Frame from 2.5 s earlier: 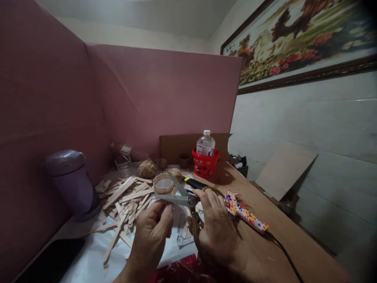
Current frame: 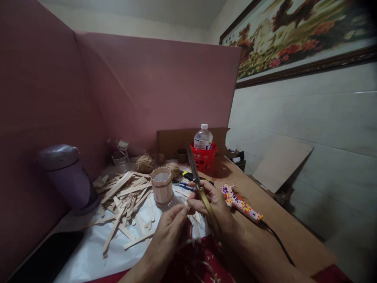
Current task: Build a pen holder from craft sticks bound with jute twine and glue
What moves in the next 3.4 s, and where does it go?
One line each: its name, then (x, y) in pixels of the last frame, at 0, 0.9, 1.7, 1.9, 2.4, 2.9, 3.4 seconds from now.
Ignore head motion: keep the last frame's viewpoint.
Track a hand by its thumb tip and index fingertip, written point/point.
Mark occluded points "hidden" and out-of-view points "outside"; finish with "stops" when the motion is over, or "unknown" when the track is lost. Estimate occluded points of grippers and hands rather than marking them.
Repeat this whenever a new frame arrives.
gold-handled scissors: (200, 191) (201, 190) (202, 183) (197, 191) (193, 200) (191, 192) (191, 192)
short wooden craft stick piece: (187, 208) (187, 207) (186, 206) (183, 202) (179, 202) (185, 209) (184, 206)
left hand: (190, 205)/(194, 216) (188, 205)/(192, 219) (187, 200)/(190, 213) (185, 198)/(188, 211) (185, 199)/(188, 208) (187, 209)/(192, 216) (192, 205)/(193, 209)
right hand: (187, 201)/(191, 186) (187, 204)/(190, 187) (198, 193)/(197, 178) (206, 200)/(203, 188) (198, 198)/(197, 199) (187, 205)/(186, 208) (188, 203)/(185, 205)

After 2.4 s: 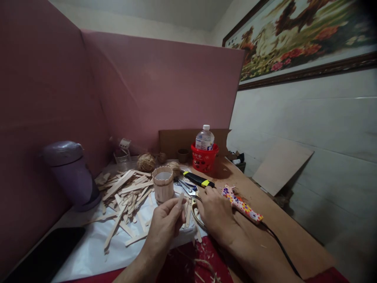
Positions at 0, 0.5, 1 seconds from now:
gold-handled scissors: (194, 199) (192, 191) (192, 191)
short wooden craft stick piece: (181, 200) (186, 208) (185, 204)
left hand: (187, 197)/(189, 207) (188, 207)/(193, 214) (194, 204)/(194, 208)
right hand: (199, 198)/(198, 198) (188, 204)/(187, 206) (189, 201)/(186, 204)

